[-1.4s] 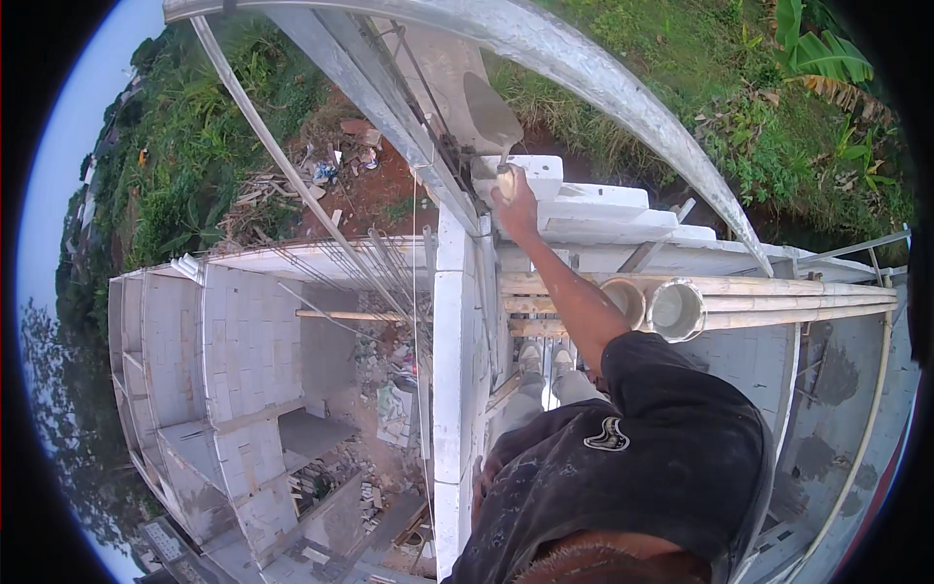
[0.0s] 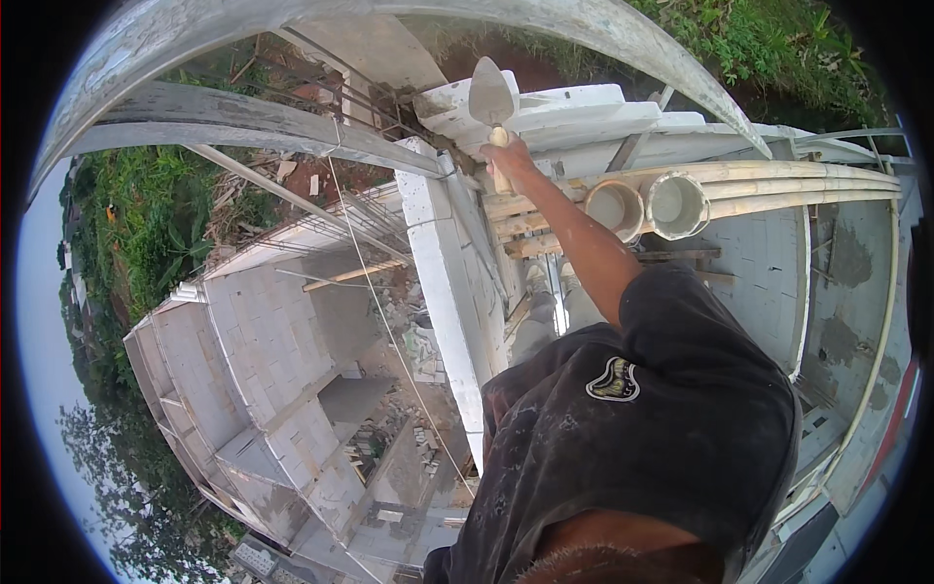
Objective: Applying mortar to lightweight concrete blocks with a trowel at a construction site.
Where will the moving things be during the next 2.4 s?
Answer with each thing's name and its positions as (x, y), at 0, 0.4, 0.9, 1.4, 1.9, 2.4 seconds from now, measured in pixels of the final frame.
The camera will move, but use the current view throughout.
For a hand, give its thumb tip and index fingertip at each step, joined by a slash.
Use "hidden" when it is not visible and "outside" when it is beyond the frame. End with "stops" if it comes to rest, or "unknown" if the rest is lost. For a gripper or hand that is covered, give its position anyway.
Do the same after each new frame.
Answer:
trowel with wooden handle: (493, 109) (596, 260) (607, 235) stops
right hand: (479, 154)/(488, 144) (580, 275)/(583, 270) (608, 244)/(612, 244) (591, 323)/(603, 315) (611, 256)/(627, 271) (623, 249)/(623, 249)

